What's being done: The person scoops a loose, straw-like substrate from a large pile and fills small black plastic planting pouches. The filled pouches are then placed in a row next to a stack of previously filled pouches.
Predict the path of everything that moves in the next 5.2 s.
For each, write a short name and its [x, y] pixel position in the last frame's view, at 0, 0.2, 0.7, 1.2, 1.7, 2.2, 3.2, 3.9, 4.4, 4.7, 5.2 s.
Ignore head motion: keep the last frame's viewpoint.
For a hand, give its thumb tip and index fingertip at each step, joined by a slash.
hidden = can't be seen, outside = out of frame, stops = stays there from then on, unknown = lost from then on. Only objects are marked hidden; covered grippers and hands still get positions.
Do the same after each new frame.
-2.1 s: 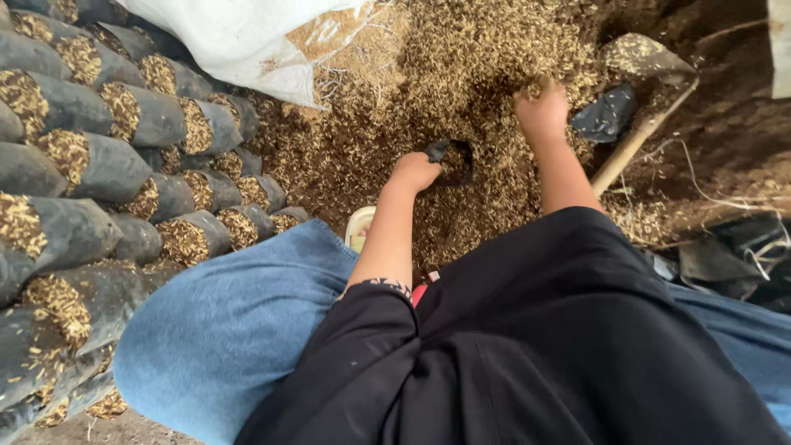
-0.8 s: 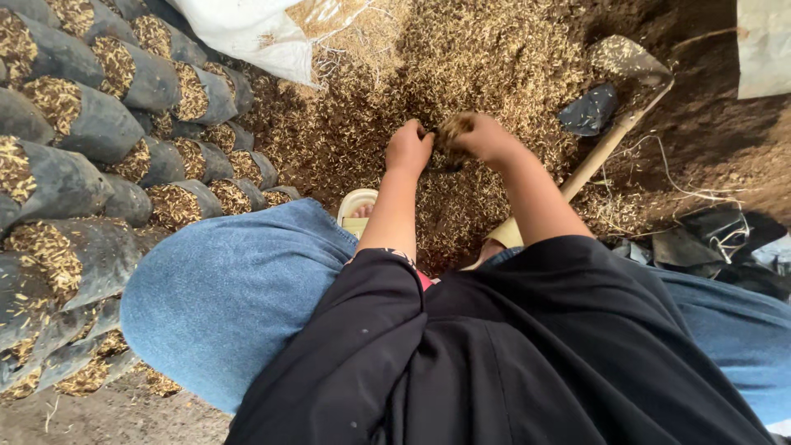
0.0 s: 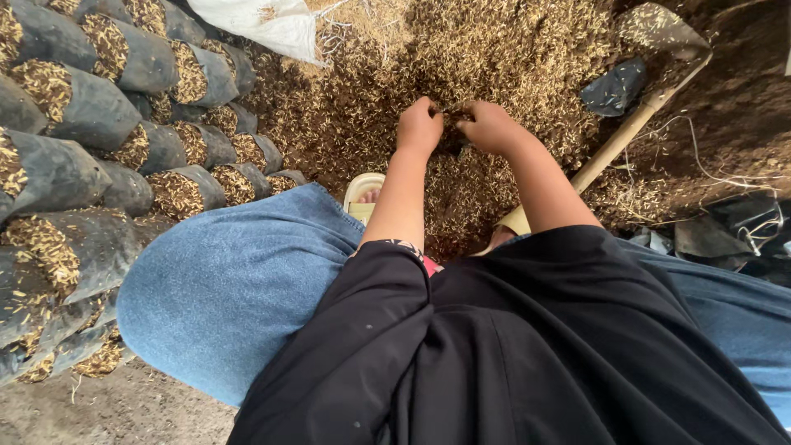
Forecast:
black plastic planting pouch with substrate: [452, 129] [452, 128] [455, 126] [455, 129] [450, 127] [447, 130] [446, 127] [439, 132] [433, 137] [438, 134] [436, 122]
left hand: [438, 114]/[432, 109] [438, 114]/[432, 107] [441, 114]/[434, 110] [438, 130]/[431, 115] [443, 146]/[432, 156] [438, 146]/[430, 149] [435, 143]/[423, 143] [432, 143]/[423, 146] [429, 153]/[419, 157] [427, 151]/[419, 155] [427, 143]/[425, 152]
right hand: [466, 128]/[462, 115] [469, 121]/[465, 107] [469, 119]/[461, 114] [470, 124]/[463, 119] [472, 125]/[462, 120] [461, 137]/[448, 124] [462, 128]/[460, 116] [463, 143]/[445, 135] [428, 79]/[409, 56] [470, 75]/[450, 58] [456, 125]/[441, 113]

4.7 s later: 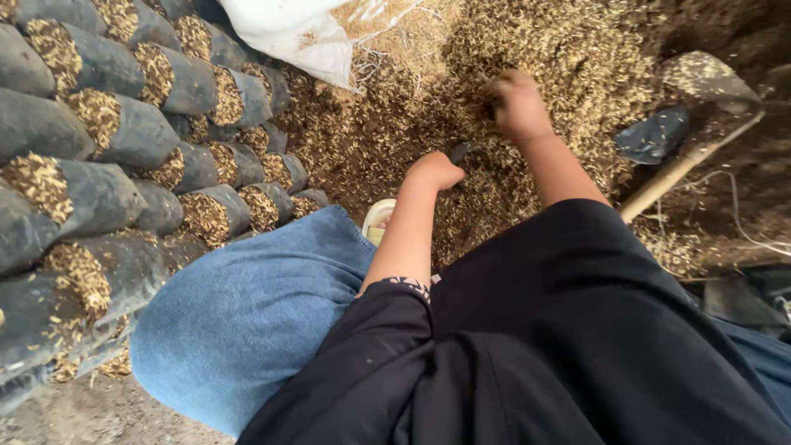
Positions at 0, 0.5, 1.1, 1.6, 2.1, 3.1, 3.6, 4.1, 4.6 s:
black plastic planting pouch with substrate: [466, 161] [465, 148] [467, 146] [471, 146] [488, 150] [468, 145] [466, 137] [466, 142] [467, 153]
left hand: [454, 178]/[445, 179] [454, 168]/[451, 176] [454, 162]/[447, 165] [461, 139]/[449, 127] [479, 142]/[479, 131] [452, 159]/[446, 159] [459, 160]/[449, 171] [464, 163]/[458, 172] [461, 168]/[450, 174]
right hand: [504, 106]/[485, 88] [487, 156]/[473, 143] [479, 198]/[467, 153] [500, 152]/[502, 145] [520, 127]/[517, 101] [483, 185]/[474, 142] [500, 168]/[485, 144] [493, 177]/[477, 158] [521, 99]/[528, 66]

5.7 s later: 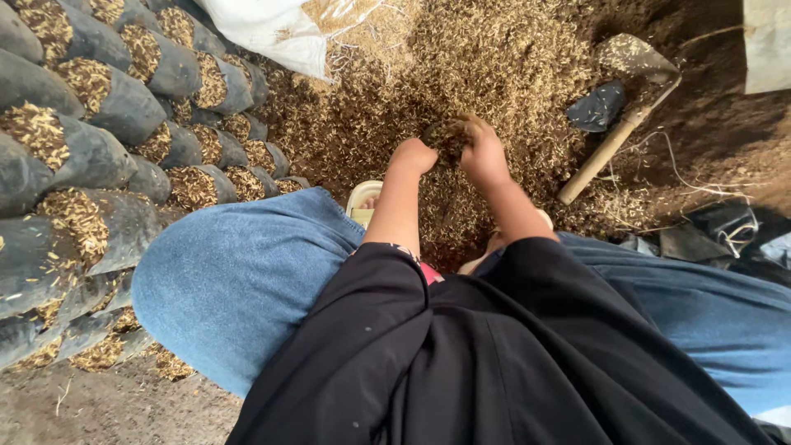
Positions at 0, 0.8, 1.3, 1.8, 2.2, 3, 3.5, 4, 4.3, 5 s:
black plastic planting pouch with substrate: [445, 140] [442, 143] [445, 128] [447, 124] [448, 124] [451, 138] [443, 126] [454, 129] [453, 131] [453, 138]
left hand: [430, 156]/[423, 158] [430, 143]/[421, 141] [439, 121]/[434, 115] [432, 114]/[420, 106] [443, 138]/[427, 125] [439, 126]/[430, 124] [439, 130]/[423, 130] [442, 124]/[430, 122] [449, 123]/[423, 135] [437, 113]/[418, 131]
right hand: [468, 150]/[452, 128] [464, 174]/[446, 133] [450, 164]/[449, 123] [478, 138]/[468, 109] [457, 131]/[474, 129] [501, 102]/[497, 95] [475, 139]/[454, 120] [466, 131]/[478, 132] [469, 119]/[482, 120] [496, 118]/[493, 95]

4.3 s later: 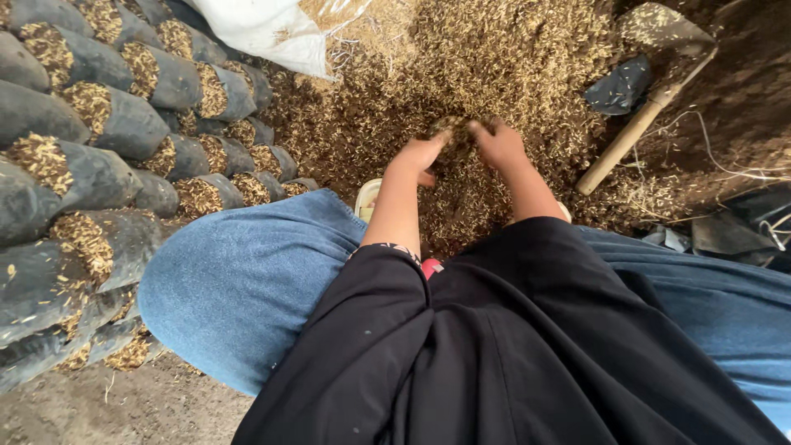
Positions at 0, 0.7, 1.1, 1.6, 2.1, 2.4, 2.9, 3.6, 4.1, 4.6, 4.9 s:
black plastic planting pouch with substrate: [454, 137] [454, 144] [445, 148] [448, 141] [456, 111] outside [351, 154] [260, 328] [198, 382] [191, 379] [195, 368]
left hand: [448, 130]/[424, 141] [436, 120]/[419, 136] [424, 141]/[421, 150] [428, 142]/[413, 139] [426, 110]/[426, 114] outside unknown
right hand: [469, 124]/[483, 125] [497, 122]/[493, 100] [466, 122]/[458, 113] [479, 135]/[476, 124] [481, 106]/[477, 121] outside [221, 188]/[233, 170] [250, 342]/[239, 313] [228, 335]/[241, 313] [224, 334]/[226, 311] [215, 321]/[222, 301]

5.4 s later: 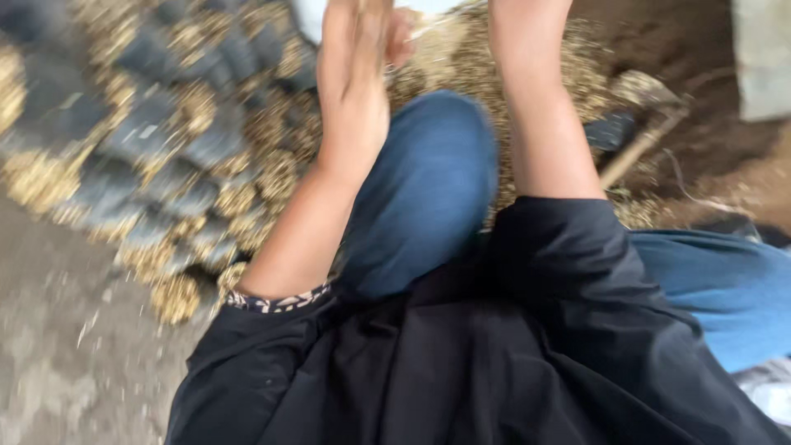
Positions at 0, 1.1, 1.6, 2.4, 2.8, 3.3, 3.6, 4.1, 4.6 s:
empty black plastic planting pouch: [609, 131] [597, 94] [566, 106] [555, 103] [575, 112] [573, 116] [581, 115] [569, 113] [571, 125]
left hand: [373, 39]/[389, 31] [548, 111]/[545, 112] [554, 105]/[551, 112] [545, 91]/[538, 110] [565, 118]/[553, 121] [535, 106]/[538, 113] [549, 106]/[543, 91] [527, 108]/[523, 107] [540, 122]/[537, 121]

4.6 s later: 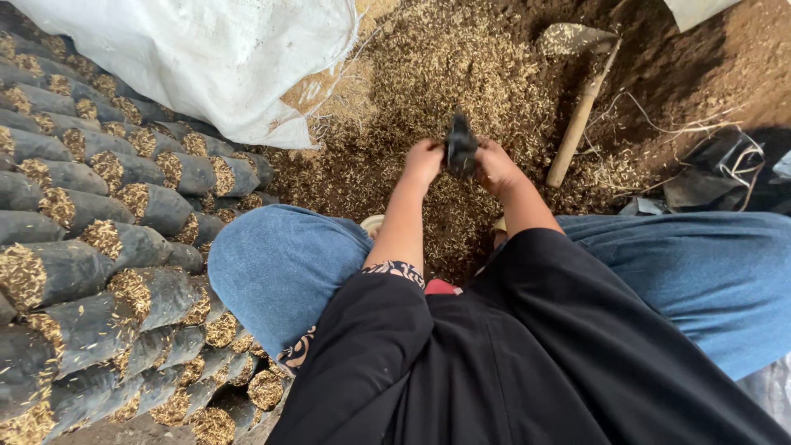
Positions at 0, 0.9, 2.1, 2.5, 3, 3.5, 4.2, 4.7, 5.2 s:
empty black plastic planting pouch: [460, 145] [466, 131] [451, 129] [452, 137] [457, 141] [462, 132] [467, 148] [465, 151] [465, 144]
left hand: [441, 147]/[441, 145] [454, 132]/[454, 139] [448, 140]/[450, 141] [447, 137]/[451, 141] [431, 140]/[430, 143] [462, 151]/[460, 156] [441, 153]/[437, 152] [441, 149]/[440, 147] [441, 162]/[445, 148]
right hand: [463, 141]/[459, 140] [480, 131]/[478, 132] [457, 143]/[454, 143] [460, 141]/[457, 143] [483, 136]/[485, 135] [468, 130]/[462, 138] [478, 122]/[468, 131] [476, 127]/[467, 133] [483, 122]/[472, 127]

